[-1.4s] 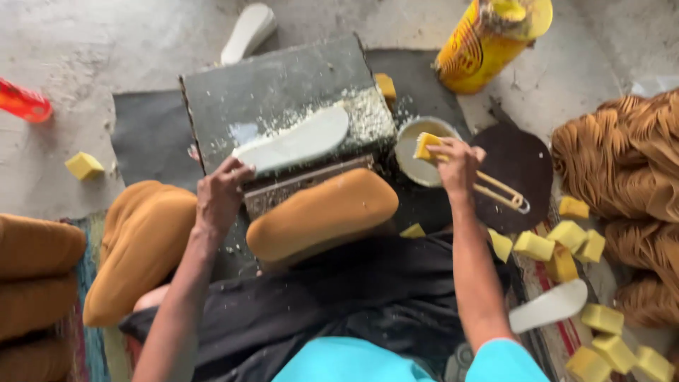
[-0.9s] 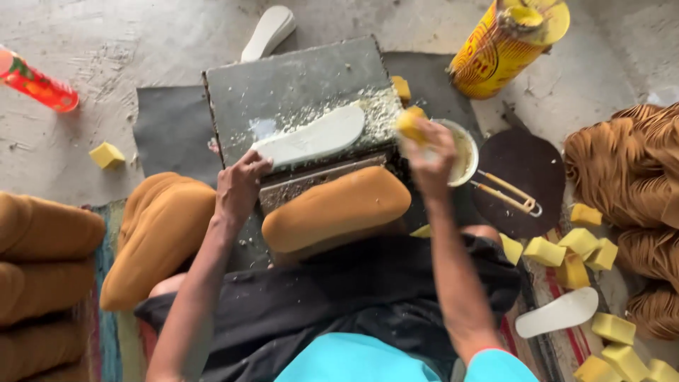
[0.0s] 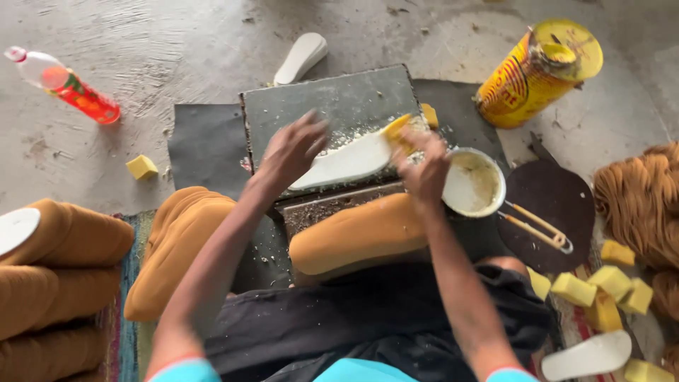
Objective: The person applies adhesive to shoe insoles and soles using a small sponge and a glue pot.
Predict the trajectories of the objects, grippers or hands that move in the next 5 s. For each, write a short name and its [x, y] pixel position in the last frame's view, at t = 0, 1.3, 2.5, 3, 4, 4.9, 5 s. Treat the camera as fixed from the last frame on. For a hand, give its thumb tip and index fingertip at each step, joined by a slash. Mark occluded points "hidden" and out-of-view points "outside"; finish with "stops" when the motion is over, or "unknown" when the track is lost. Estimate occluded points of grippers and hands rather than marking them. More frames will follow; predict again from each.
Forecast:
yellow glue sponge: [398, 131] [448, 160] [369, 151] stops
white insole: [342, 162] [349, 162] [366, 234] [364, 232] [367, 235] [359, 228] [361, 231]
left hand: [328, 150]/[330, 132] [306, 179]/[301, 175] [305, 256]/[287, 235] [308, 247]/[291, 230] [314, 251]/[298, 236] [339, 287]/[369, 233] [339, 289]/[371, 234]
right hand: [394, 149]/[402, 129] [445, 170]/[460, 152] [421, 230]/[434, 215] [417, 222]/[431, 211] [391, 250]/[392, 227] [386, 249]/[372, 206] [380, 251]/[372, 205]

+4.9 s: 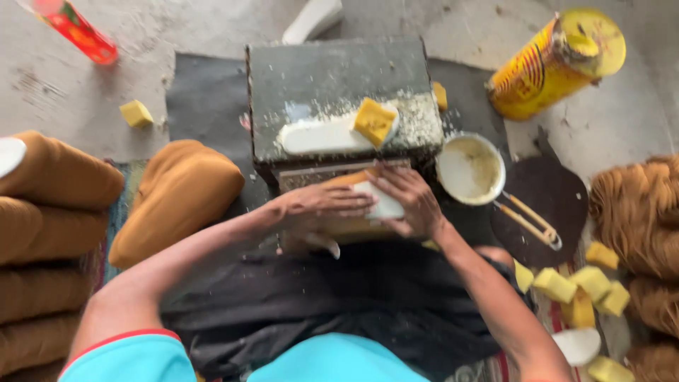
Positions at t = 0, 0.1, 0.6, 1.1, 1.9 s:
white insole: [359, 201] [360, 204] [366, 207] [360, 208] [371, 193]
stack of tan sole pieces: [352, 207] [353, 206] [354, 204] [348, 209] [371, 200]
left hand: [334, 257]/[369, 205] [334, 258]/[371, 207] [336, 250]/[371, 213] [334, 256]/[367, 211] [303, 204]/[292, 197]
right hand: [383, 224]/[374, 180] [377, 225]/[374, 178] [373, 221]/[377, 185] [370, 223]/[378, 184] [435, 198]/[422, 204]

